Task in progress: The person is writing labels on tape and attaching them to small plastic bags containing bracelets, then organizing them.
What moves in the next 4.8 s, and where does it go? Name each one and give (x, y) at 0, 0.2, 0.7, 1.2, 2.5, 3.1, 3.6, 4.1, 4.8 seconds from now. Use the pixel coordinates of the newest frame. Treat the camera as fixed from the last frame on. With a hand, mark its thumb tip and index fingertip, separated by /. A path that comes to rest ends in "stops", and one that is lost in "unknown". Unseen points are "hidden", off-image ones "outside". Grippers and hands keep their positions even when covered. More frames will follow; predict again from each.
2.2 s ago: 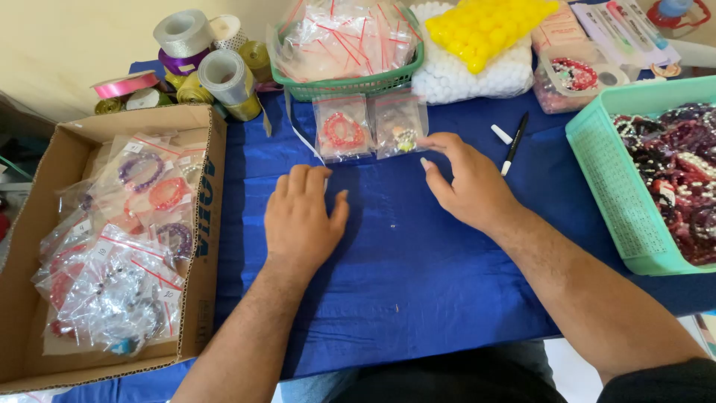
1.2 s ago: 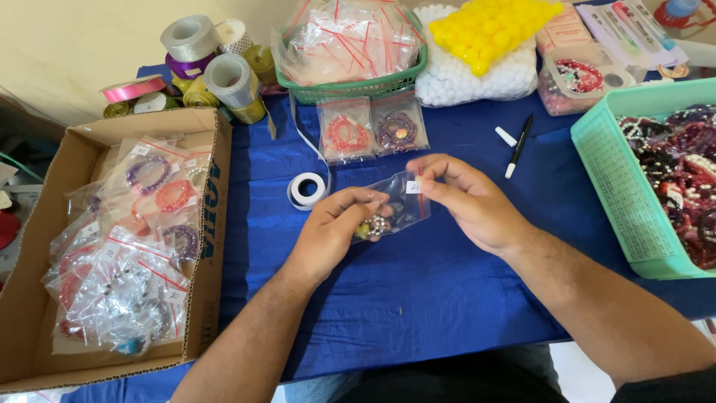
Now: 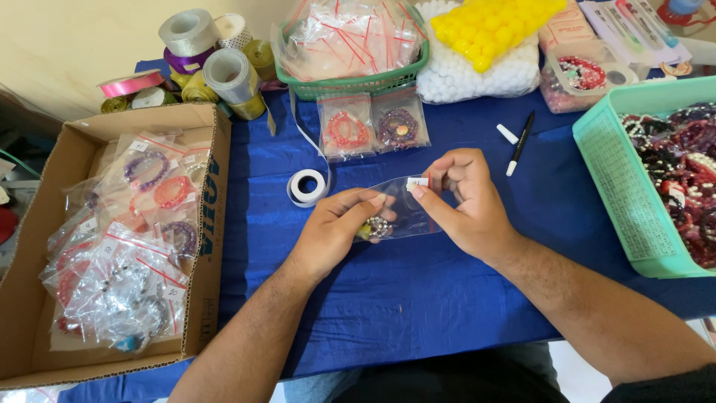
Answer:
small zip bag with yellow and silver bracelet: (397, 210) (398, 212) (387, 205) (158, 157) (156, 203) stops
white label tape roll: (307, 187) (307, 187) (307, 187) (307, 187) (317, 188) (391, 228) stops
black marker with white end: (520, 143) (520, 143) (520, 143) (520, 143) (525, 141) (408, 196) (421, 188) (420, 189) (418, 194)
left hand: (375, 200)/(390, 202) (377, 202)/(392, 204) (364, 198)/(373, 194) (132, 156)/(147, 151) (329, 206)/(317, 194) (395, 243)/(388, 227) (388, 238)/(390, 215) (393, 240)/(394, 212) (396, 244)/(397, 215)
right hand: (417, 194)/(438, 168) (417, 195)/(435, 167) (429, 189)/(441, 162) (457, 172)/(464, 148) (517, 148)/(537, 129) (410, 242)/(400, 215) (420, 232)/(421, 212) stops

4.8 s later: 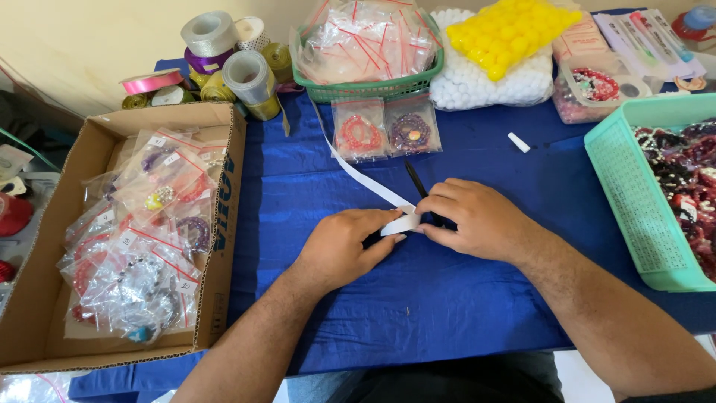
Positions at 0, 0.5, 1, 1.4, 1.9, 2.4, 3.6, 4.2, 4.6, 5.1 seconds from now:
black marker with white end: (423, 194) (470, 189) (459, 227) (460, 240) (464, 236) (463, 238) (458, 239) (466, 237) (512, 176) (535, 163)
right hand: (424, 234)/(423, 216) (452, 198)/(456, 188) (428, 226)/(414, 210) (422, 236)/(412, 220) (426, 231)/(419, 206) (425, 233)/(425, 226) (423, 234)/(424, 223) (426, 231)/(429, 223) (480, 147)/(485, 143) (558, 154)/(541, 133)

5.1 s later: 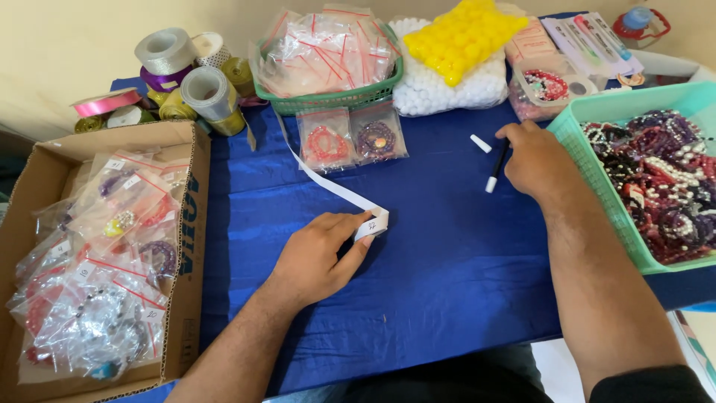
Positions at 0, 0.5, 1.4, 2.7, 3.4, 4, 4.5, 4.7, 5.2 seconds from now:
small zip bag with purple bracelet: (377, 134) (377, 134) (377, 134) (377, 134) (363, 188) (366, 218) (371, 223) stops
white label tape roll: (371, 226) (370, 229) (365, 216) (284, 205) (273, 212) stops
left hand: (367, 241)/(371, 216) (370, 244)/(365, 225) (366, 241)/(362, 221) (297, 221)/(282, 212) (358, 232)/(335, 183) (351, 221)/(358, 207) (353, 224)/(362, 215) stops
right hand: (518, 154)/(502, 135) (468, 155)/(459, 137) (376, 230)/(378, 207) (406, 183)/(399, 163) (384, 235)/(369, 209) (405, 201)/(405, 200) (398, 203)/(394, 202) (397, 202)/(396, 201) (394, 201)/(403, 194)

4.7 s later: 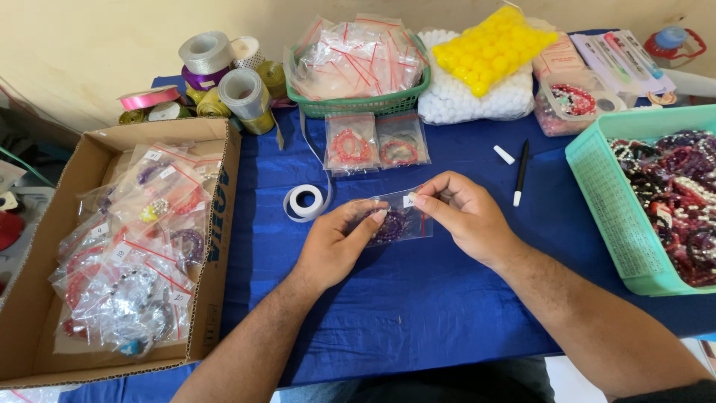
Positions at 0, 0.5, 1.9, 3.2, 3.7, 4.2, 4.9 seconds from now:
small zip bag with purple bracelet: (395, 218) (397, 220) (356, 208) (160, 195) stops
white label tape roll: (304, 203) (304, 203) (304, 203) (304, 199) (358, 208) (389, 241) (393, 244)
black marker with white end: (521, 172) (521, 172) (521, 172) (521, 172) (514, 175) (400, 208) (402, 220)
left hand: (379, 219)/(387, 210) (380, 219)/(388, 210) (341, 220)/(340, 204) (321, 225)/(300, 196) (359, 222)/(352, 204) (391, 257)/(386, 240) (396, 264)/(391, 240)
right hand: (422, 200)/(420, 198) (419, 199)/(428, 192) (432, 194)/(449, 167) (515, 152)/(547, 131) (510, 167)/(505, 149) (397, 245)/(384, 206) (396, 246)/(385, 206)

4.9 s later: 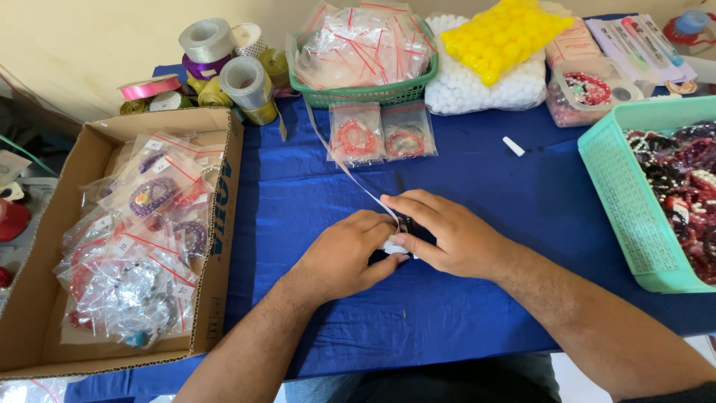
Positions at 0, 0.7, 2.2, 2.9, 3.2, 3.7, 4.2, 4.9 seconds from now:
white label tape roll: (395, 242) (392, 234) (391, 228) stops
black marker with white end: (404, 217) (437, 187) (474, 169) (474, 215) (444, 241) stops
left hand: (398, 262)/(392, 237) (396, 253)/(388, 232) (394, 244)/(393, 220) stops
right hand: (398, 243)/(387, 202) (412, 232)/(416, 227) (449, 202)/(445, 157) (442, 216)/(439, 200) (410, 238)/(405, 223) stops

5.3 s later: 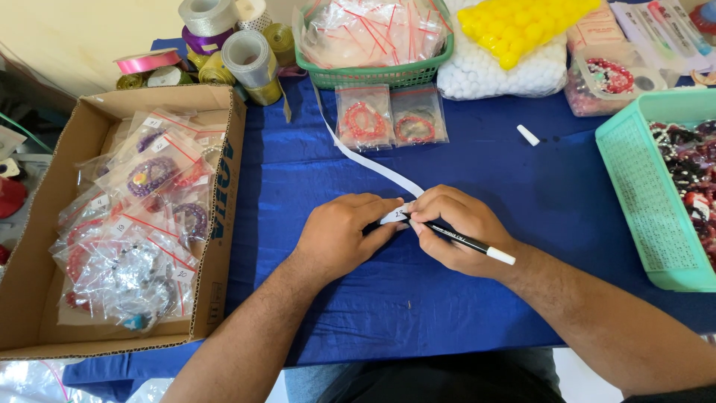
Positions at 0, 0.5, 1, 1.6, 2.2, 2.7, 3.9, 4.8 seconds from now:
small zip bag with red bracelet: (417, 119) (417, 119) (417, 119) (417, 119) (417, 119) (417, 119) (418, 178) (403, 238)
white label tape roll: (394, 215) (396, 212) (399, 209) (397, 213) (398, 208) (387, 198) (319, 174) (318, 179)
black marker with white end: (459, 237) (504, 186) (538, 155) (544, 153) stops
left hand: (397, 229)/(402, 204) (399, 229)/(400, 200) (398, 224)/(403, 199) (400, 231)/(393, 210) (399, 230)/(396, 210) (387, 215)/(380, 203) (372, 210)/(365, 181) (393, 227)/(391, 204)
right hand: (414, 230)/(419, 220) (471, 154)/(477, 141) (563, 154)/(555, 125) (407, 222)/(414, 201) (406, 220)/(413, 199) (416, 215)/(422, 205) (434, 210)/(437, 184) (429, 204)/(426, 201)

